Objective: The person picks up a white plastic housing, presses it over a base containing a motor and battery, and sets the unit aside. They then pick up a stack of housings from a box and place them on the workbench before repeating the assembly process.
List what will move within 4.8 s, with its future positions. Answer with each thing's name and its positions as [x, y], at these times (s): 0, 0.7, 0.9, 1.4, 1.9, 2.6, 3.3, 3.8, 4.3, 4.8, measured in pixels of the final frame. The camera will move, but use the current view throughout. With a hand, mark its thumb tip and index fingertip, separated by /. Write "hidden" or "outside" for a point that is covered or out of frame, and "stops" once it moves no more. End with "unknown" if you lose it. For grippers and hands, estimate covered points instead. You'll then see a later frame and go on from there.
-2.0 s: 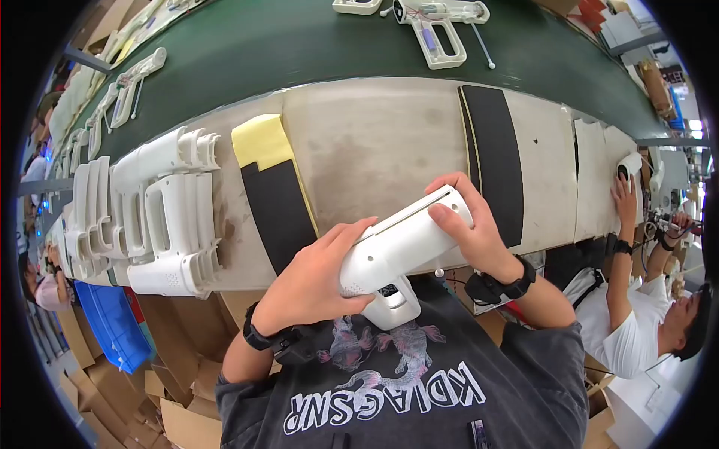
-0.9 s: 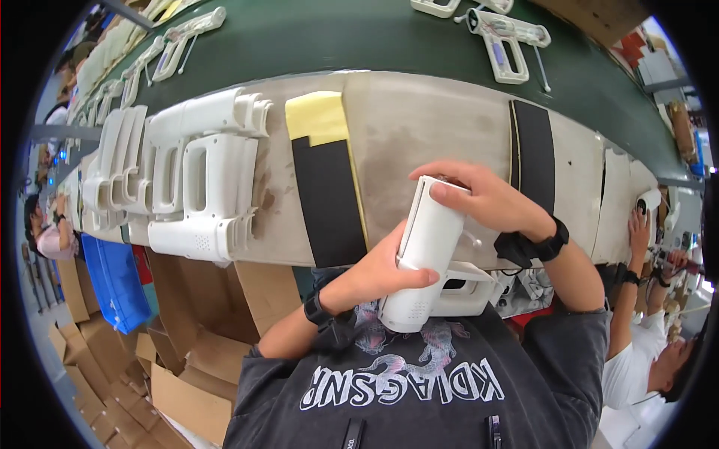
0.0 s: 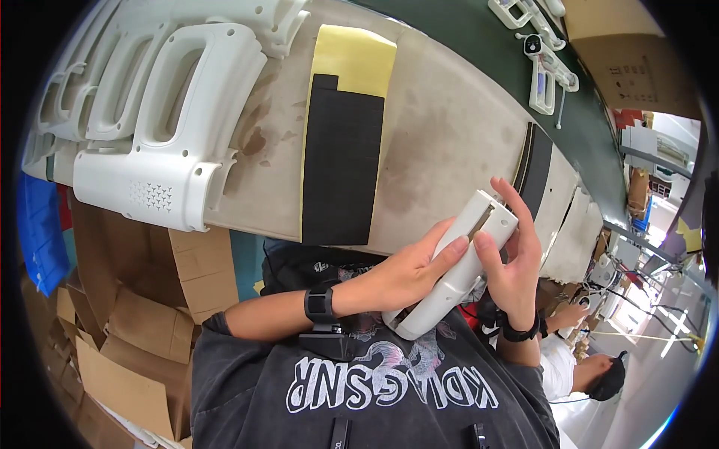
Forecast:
white assembled water gun: [452, 267] [454, 267] [456, 266] [467, 263] [485, 239] [553, 218] [568, 221] stops
white base with motor and battery: [522, 11] [522, 11] [522, 11] [522, 11] [522, 11] [522, 11] [559, 13] [476, 49] [457, 64] [457, 64]
white base with motor and battery: [547, 70] [547, 70] [547, 70] [547, 70] [547, 70] [547, 70] [566, 86] [582, 97] [552, 208] [462, 191]
black foam sheet with yellow backing: [344, 140] [344, 140] [344, 140] [344, 140] [344, 140] [344, 140] [344, 140] [344, 140] [344, 140] [308, 192]
left hand: [463, 240]/[470, 220] [466, 242]/[472, 214] [467, 243]/[473, 215] [478, 298]/[473, 231] [481, 281]/[473, 215] [509, 44]/[501, 3] [511, 18]/outside [420, 92]/[397, 32] [389, 107]/[363, 53] [319, 213]/[303, 165]
right hand: [479, 235]/[501, 182] [482, 241]/[502, 186] [484, 244]/[503, 189] [498, 238]/[492, 188] [529, 166]/[514, 179] [577, 233]/[564, 233] [525, 101]/[554, 97] [548, 96]/[575, 95] [477, 238]/[537, 210] [400, 240]/[453, 210]

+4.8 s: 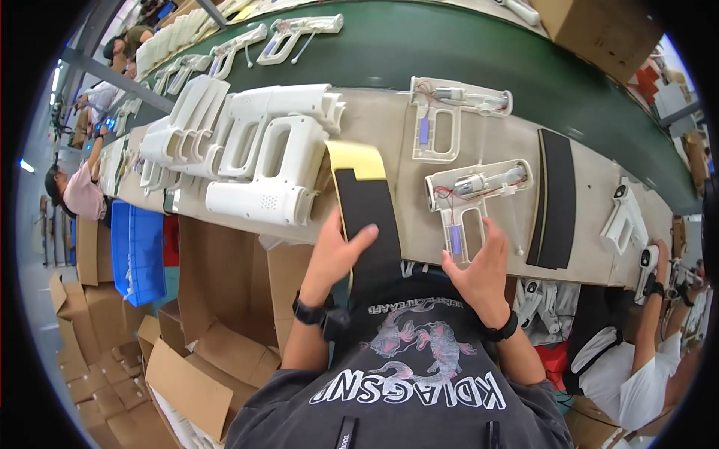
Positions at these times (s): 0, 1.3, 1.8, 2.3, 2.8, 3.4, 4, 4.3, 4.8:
black foam sheet with yellow backing: [365, 213] [375, 190] [398, 221] [388, 236] [372, 233] [392, 239] [392, 213] [398, 208] [407, 198]
small black foam pad: hidden hidden [427, 188] [446, 196] [435, 236] stops
small black foam pad: hidden hidden hidden hidden hidden [417, 216] [427, 136] [423, 126] [423, 126]
left hand: [375, 228]/[364, 200] [375, 205]/[354, 165] [400, 236]/[388, 201] [379, 271]/[371, 231] [371, 243]/[355, 204] [398, 259]/[396, 227] [390, 238]/[380, 193] [398, 230]/[387, 185] [398, 223]/[396, 186]
right hand: [450, 255]/[484, 219] [481, 192]/[478, 173] [446, 201]/[437, 180] [451, 218]/[440, 196] [458, 247]/[430, 238] [430, 226]/[415, 206] [442, 135]/[420, 127] [438, 145]/[416, 131] [446, 135]/[433, 121]

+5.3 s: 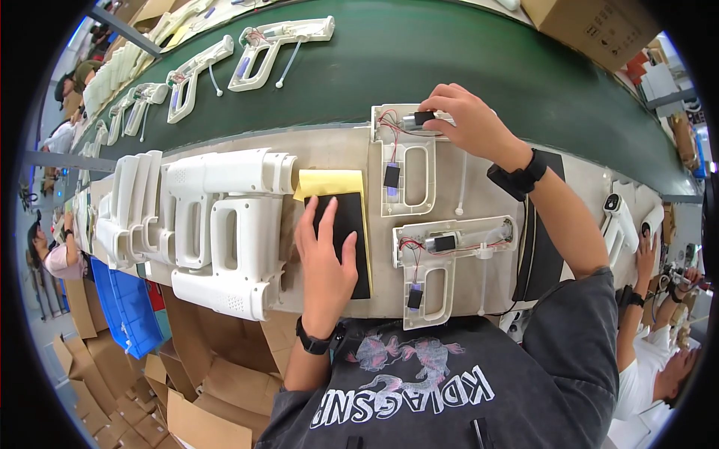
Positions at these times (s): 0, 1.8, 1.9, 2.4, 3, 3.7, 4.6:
white base with motor and battery: [444, 251] [444, 251] [444, 251] [444, 251] [444, 251] [444, 251] [473, 284]
white plastic housing: [227, 173] [424, 235] [432, 220] [437, 229] [439, 234] [441, 232] [467, 287]
left hand: [350, 236]/[333, 202] [386, 346]/[419, 333] [383, 302]/[438, 291] [428, 263]/[437, 218] [426, 265]/[437, 221] [427, 259]/[435, 215] [438, 337]/[430, 281]
right hand: [428, 124]/[423, 108] [500, 257]/[479, 219] [496, 254]/[488, 207] [488, 250]/[480, 211] [490, 252]/[484, 214] [490, 248]/[481, 209] [505, 307]/[501, 240]

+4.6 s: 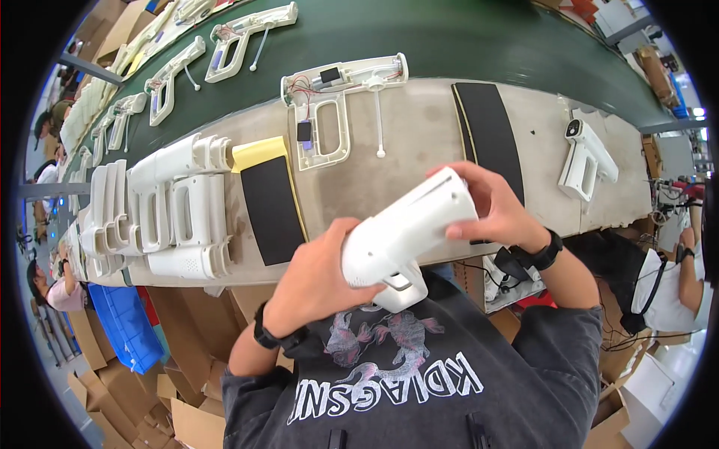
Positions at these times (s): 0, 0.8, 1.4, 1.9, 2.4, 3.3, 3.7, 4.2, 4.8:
white base with motor and battery: [336, 92] [336, 92] [341, 88] [336, 89] [363, 151] [359, 167] stops
white base with motor and battery: [402, 221] [430, 244] [601, 127] [606, 142] hidden hidden hidden hidden hidden
white plastic housing: [411, 233] [439, 257] [607, 122] [610, 138] [617, 139] stops
white plastic housing: [176, 161] [176, 161] [176, 161] [176, 161] [176, 161] [166, 166] [265, 99] [355, 141] [360, 143]
small black foam pad: [303, 131] [303, 131] [305, 130] hidden hidden [324, 205] [324, 205] hidden hidden
small black foam pad: [329, 75] [329, 75] [335, 73] [328, 76] [351, 136] [349, 139] [348, 141] hidden hidden
left hand: [381, 289]/[362, 228] [404, 302]/[407, 237] [340, 141]/[290, 104] [339, 142]/[286, 99] [374, 209]/[315, 166] [244, 239]/[228, 224] [247, 226]/[236, 211] [328, 163]/[321, 116] [338, 168]/[330, 124]
right hand: [447, 243]/[430, 172] [471, 265]/[465, 213] [639, 167]/[628, 159] [617, 171]/[608, 171] [618, 144]/[614, 134] [201, 158]/[178, 128] [374, 110]/[358, 54] [424, 152]/[405, 104] [427, 156]/[405, 109]

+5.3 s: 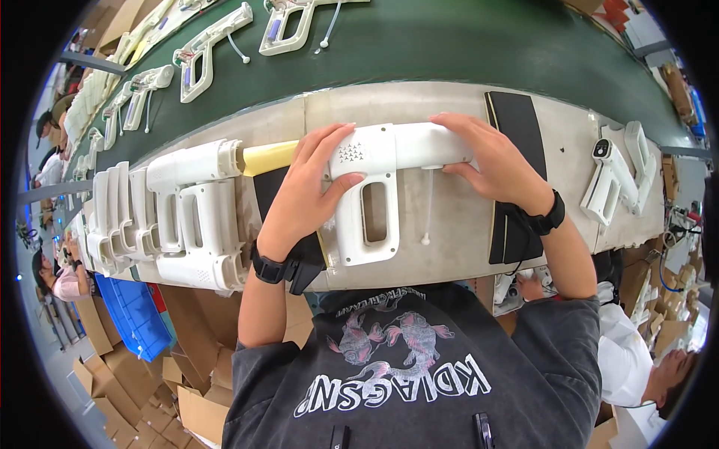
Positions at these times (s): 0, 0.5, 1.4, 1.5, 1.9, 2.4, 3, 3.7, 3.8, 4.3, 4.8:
white base with motor and battery: [382, 177] [382, 177] [398, 192] [400, 201] [425, 273] [464, 270] [637, 168] [627, 150] [614, 139] hidden hidden
black foam sheet with yellow backing: [274, 185] [274, 185] [274, 185] [274, 185] [274, 185] [274, 185] [274, 185] [274, 185] [274, 185] [287, 196] [276, 260]
white plastic housing: [388, 153] [389, 152] [398, 171] [403, 181] [428, 288] [461, 282] [640, 161] [630, 143] [614, 133] [615, 120] [615, 120]
white base with motor and battery: [298, 17] [298, 17] [298, 17] [298, 17] [298, 17] [298, 17] [298, 17] [298, 17] [298, 17] outside [353, 45]
left hand: [359, 176]/[352, 130] [360, 179]/[351, 132] [368, 213]/[358, 153] [370, 227]/[359, 167] [387, 323]/[378, 265] [407, 321]/[405, 260] [349, 221]/[352, 198] [381, 215]/[385, 194] [380, 201]/[381, 179] [327, 222]/[275, 196] [294, 266]/[274, 234]
right hand: [454, 168]/[434, 118] [456, 163]/[430, 119] [460, 178]/[451, 133] [465, 191]/[455, 139] [483, 313]/[484, 230] [526, 299]/[530, 227] [653, 203]/[647, 198] [662, 189]/[662, 189] [658, 164]/[664, 164] [349, 42]/[352, 29] [367, 135]/[372, 125]

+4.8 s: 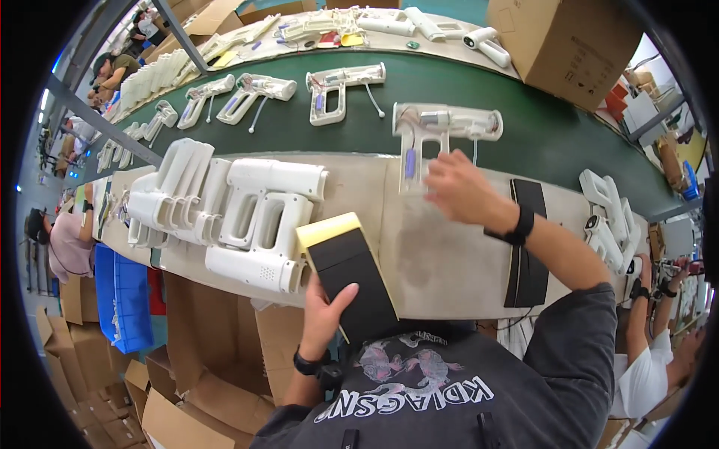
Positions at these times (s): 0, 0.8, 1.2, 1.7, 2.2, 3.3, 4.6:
black foam sheet with yellow backing: [346, 275] [387, 284] [376, 305] [364, 289] [363, 269] [351, 252] [348, 258]
white base with motor and battery: [440, 131] [423, 233] stops
small black foam pad: hidden hidden [411, 302] [449, 202] [428, 215] [429, 216] hidden
left hand: [356, 286]/[341, 257] [383, 295]/[385, 276] [381, 331]/[391, 305] [358, 301]/[338, 257] [358, 272]/[333, 234] [356, 245]/[335, 210] [301, 287]/[276, 252]
right hand: [431, 198]/[437, 192] [431, 272]/[423, 256] [420, 309]/[407, 293] [448, 211]/[448, 195] [429, 223]/[427, 205] [422, 267]/[396, 262] [319, 192]/[304, 158]

